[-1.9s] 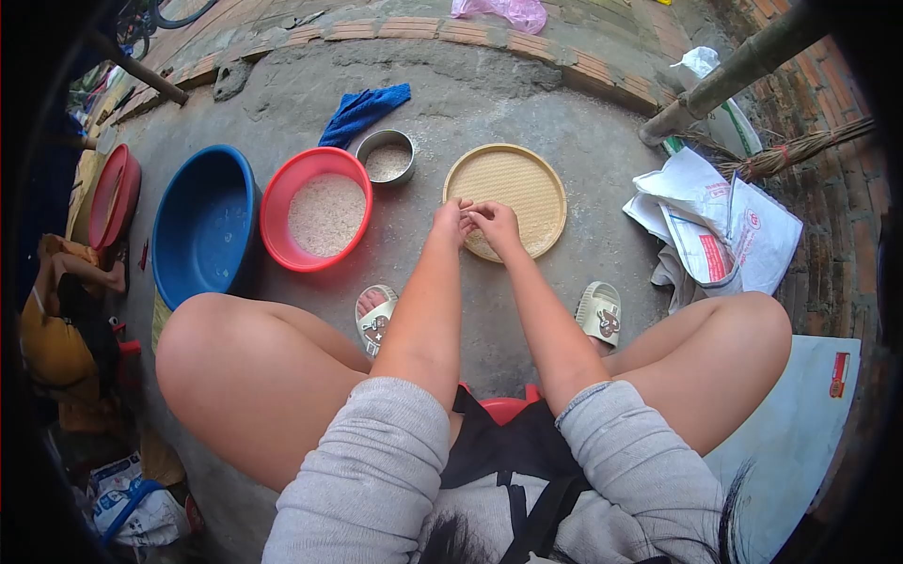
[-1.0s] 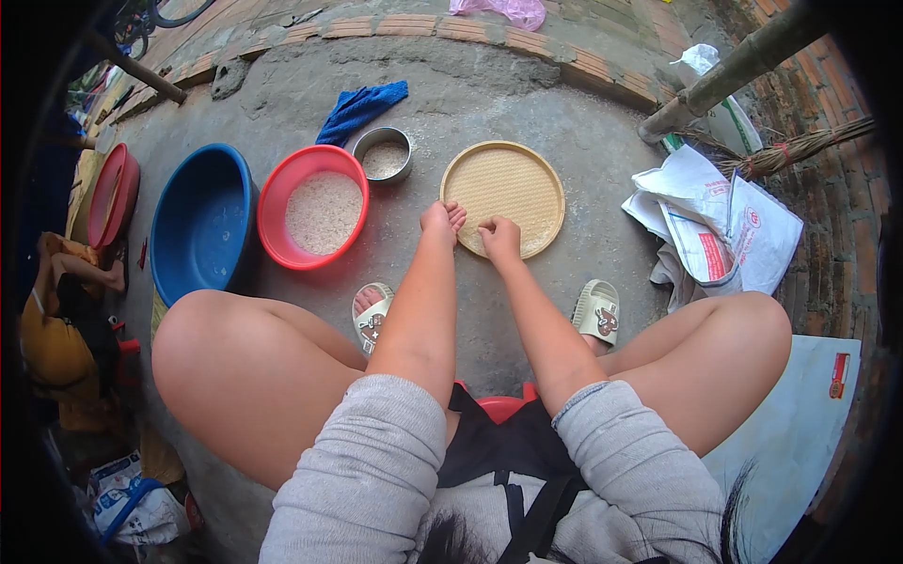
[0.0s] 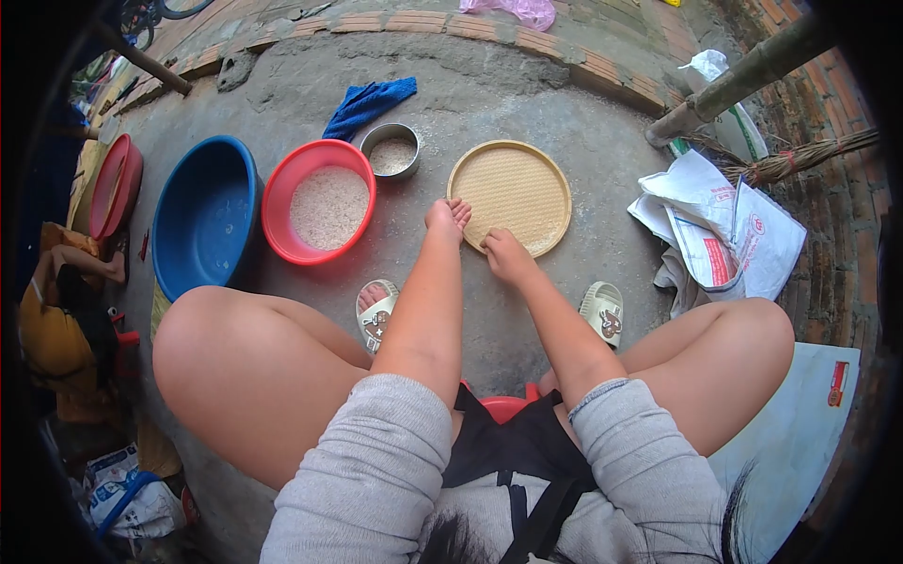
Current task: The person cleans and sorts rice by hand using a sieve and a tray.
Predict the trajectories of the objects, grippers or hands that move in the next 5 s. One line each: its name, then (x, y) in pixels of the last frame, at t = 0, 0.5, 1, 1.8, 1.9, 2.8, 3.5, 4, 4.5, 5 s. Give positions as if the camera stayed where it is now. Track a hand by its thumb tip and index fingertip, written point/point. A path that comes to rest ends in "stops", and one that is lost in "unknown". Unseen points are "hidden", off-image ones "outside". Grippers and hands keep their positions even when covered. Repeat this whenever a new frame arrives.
left hand: (446, 201)/(459, 198) (450, 201)/(464, 199) (450, 203)/(463, 201) (446, 213)/(458, 211) (447, 214)/(459, 212) (458, 187)/(481, 186) (453, 185)/(470, 179) (451, 187)/(466, 184) (394, 154)/(400, 161) (448, 200)/(454, 199)
right hand: (491, 250)/(485, 247) (491, 255)/(490, 250) (494, 254)/(493, 249) (487, 244)/(494, 243) (487, 242)/(495, 244) (488, 153)/(478, 183) (441, 170)/(455, 185) (439, 181)/(455, 182) (500, 236)/(513, 226) (506, 244)/(534, 229)

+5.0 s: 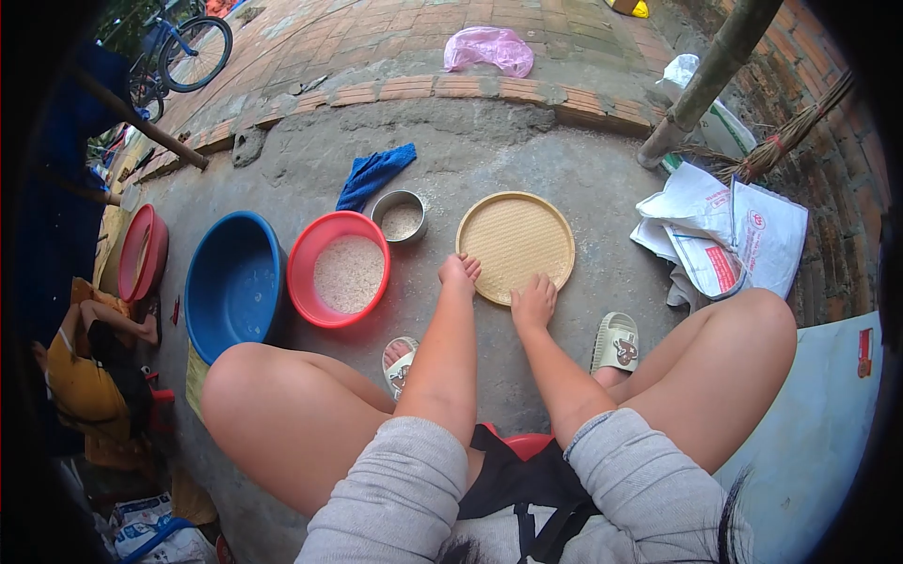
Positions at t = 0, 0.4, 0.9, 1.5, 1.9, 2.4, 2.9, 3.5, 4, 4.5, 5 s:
left hand: (456, 257)/(462, 255) (479, 260)/(487, 260) (482, 247)/(490, 241) (480, 261)/(488, 257) (463, 251)/(474, 245) (447, 259)/(449, 258) (471, 257)/(481, 255) (482, 259)/(492, 259) (487, 253)/(496, 251) (476, 256)/(486, 254) (477, 259)/(486, 257)
right hand: (515, 291)/(539, 273) (525, 284)/(526, 282) (513, 249)/(520, 237) (522, 271)/(521, 271) (527, 270)/(537, 263) (524, 287)/(527, 283) (510, 256)/(514, 252) (511, 293)/(523, 283) (491, 257)/(494, 256) (503, 290)/(517, 275) (506, 284)/(511, 282)

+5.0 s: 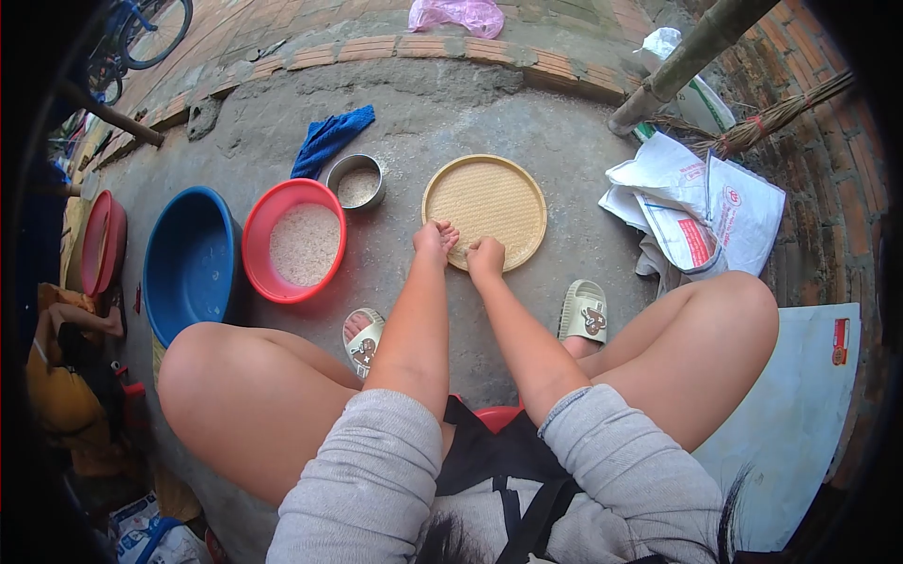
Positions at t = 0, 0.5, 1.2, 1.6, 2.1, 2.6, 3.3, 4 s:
round woven bamboo tray: (484, 213) (484, 213) (484, 213) (518, 206) (519, 218) (515, 214) (255, 59) (227, 245)
left hand: (438, 224)/(447, 223) (438, 213)/(449, 212) (408, 225)/(394, 223) (462, 231)/(450, 216) (462, 238)/(450, 223) (459, 231)/(447, 216) (156, 111)/(157, 108) (166, 229)/(166, 230)
right hand: (468, 250)/(473, 249) (435, 224)/(437, 222) (532, 240)/(544, 238) (568, 238)/(573, 238) (568, 250)/(571, 252) (565, 245)/(567, 250) (361, 112)/(353, 116) (324, 267)/(336, 242)

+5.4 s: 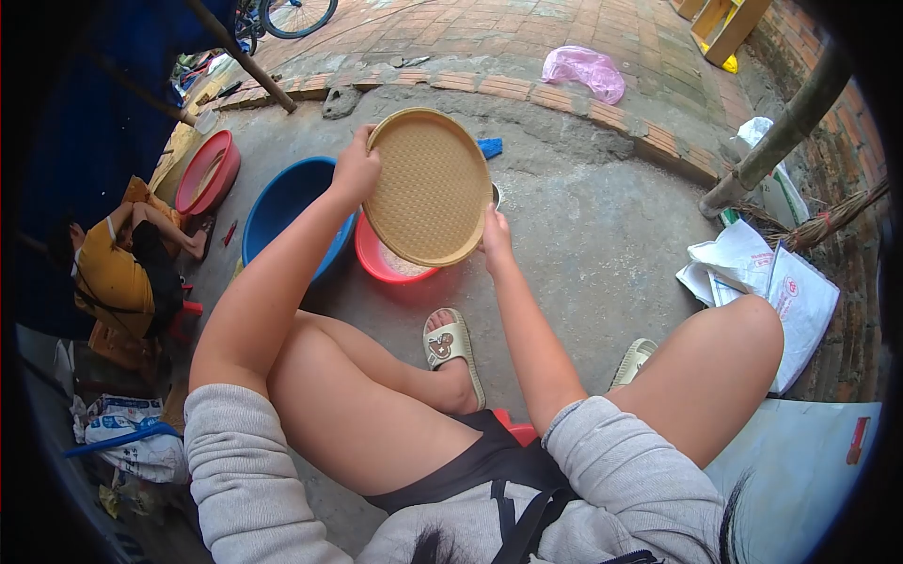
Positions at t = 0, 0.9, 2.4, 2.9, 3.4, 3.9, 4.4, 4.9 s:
round woven bamboo tray: (426, 188) (555, 223) (561, 263) stops
left hand: (376, 150)/(378, 129) (474, 142)/(474, 147) (445, 253)/(439, 255) (410, 265)/(397, 267) (415, 261)/(422, 263) (394, 241)/(399, 234) (487, 184)/(494, 180) (553, 257)/(558, 258)
right hand: (489, 205)/(481, 210) (621, 228)/(617, 231) (421, 235)/(423, 227) (427, 255)/(442, 238) (431, 252)/(432, 259) (419, 218)/(409, 227) (526, 172)/(513, 178) (563, 260)/(562, 255)

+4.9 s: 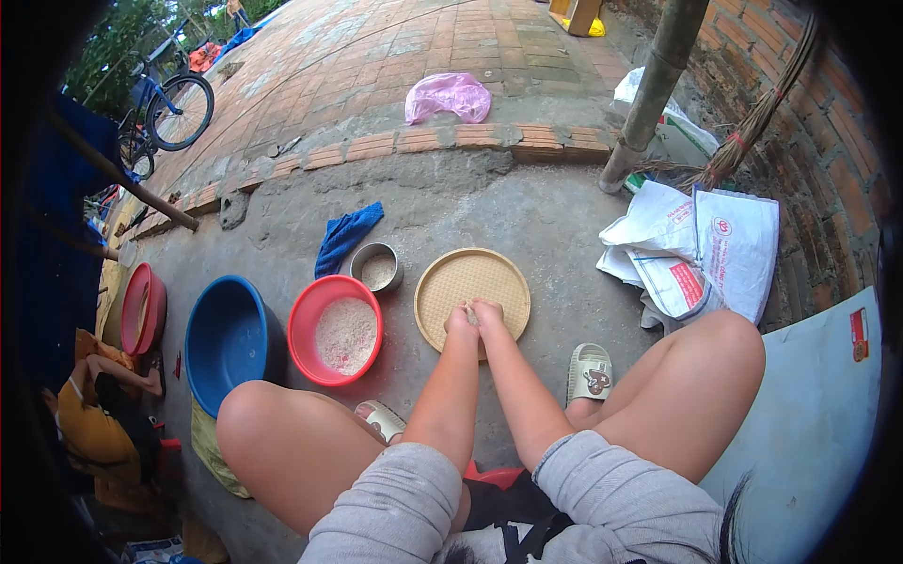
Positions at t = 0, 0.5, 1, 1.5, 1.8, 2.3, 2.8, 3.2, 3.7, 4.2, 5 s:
round woven bamboo tray: (473, 302) (473, 302) (473, 302) (473, 302) (473, 302) (473, 302) (473, 302) (473, 302) (473, 302) (476, 303) (435, 45)
left hand: (461, 302)/(468, 300) (455, 307)/(452, 297) (454, 299)/(454, 292) (464, 291)/(467, 288) (445, 274)/(453, 282) (447, 261)/(453, 269) (379, 300)/(381, 298) (375, 320)/(386, 326) (412, 321)/(413, 321) (432, 323)/(418, 320) (315, 66)/(330, 70)
right hand: (470, 302)/(469, 298) (470, 302)/(467, 294) (494, 289)/(489, 284) (479, 282)/(477, 281) (484, 272)/(477, 276) (449, 276)/(440, 278) (414, 289)/(405, 290) (335, 301)/(336, 302) (486, 287)/(496, 279) (527, 294)/(533, 290) outside/(557, 10)

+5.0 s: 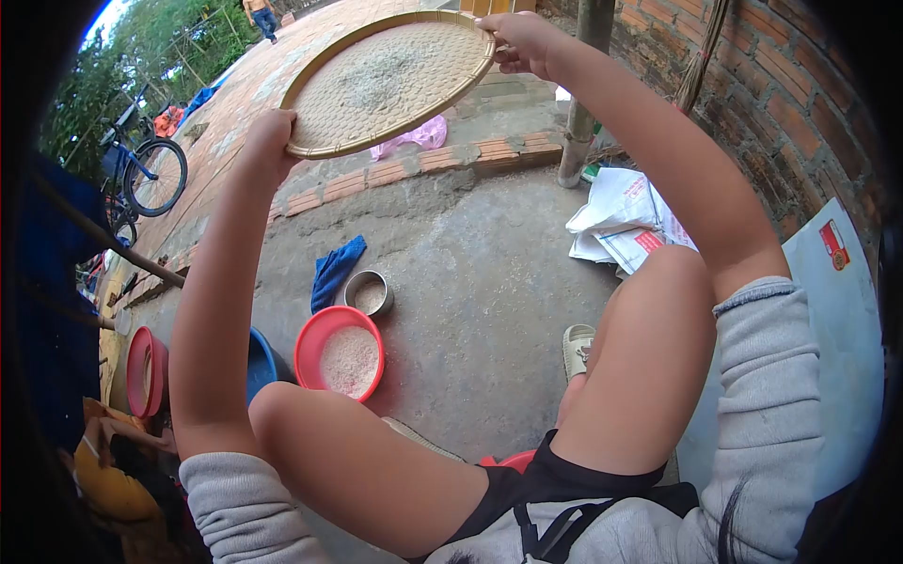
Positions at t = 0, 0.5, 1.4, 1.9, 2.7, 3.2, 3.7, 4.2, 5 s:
round woven bamboo tray: (389, 85) (424, 199) (465, 191) (439, 194) (426, 195) (417, 191) (444, 187) (531, 136) (856, 333)
left hand: (296, 115)/(308, 117) (349, 195)/(356, 194) (387, 185)/(385, 184) (362, 186)/(367, 184) (351, 193)/(356, 187) (344, 190)/(347, 186) (364, 190)/(364, 181) (438, 128)/(437, 125) (839, 239)/(837, 249)
right hand: (475, 23)/(479, 38) (491, 146)/(494, 168) (516, 156)/(513, 166) (499, 155)/(502, 161) (489, 155)/(492, 161) (476, 146)/(479, 152) (492, 150)/(491, 157) (628, 83)/(619, 91) unknown

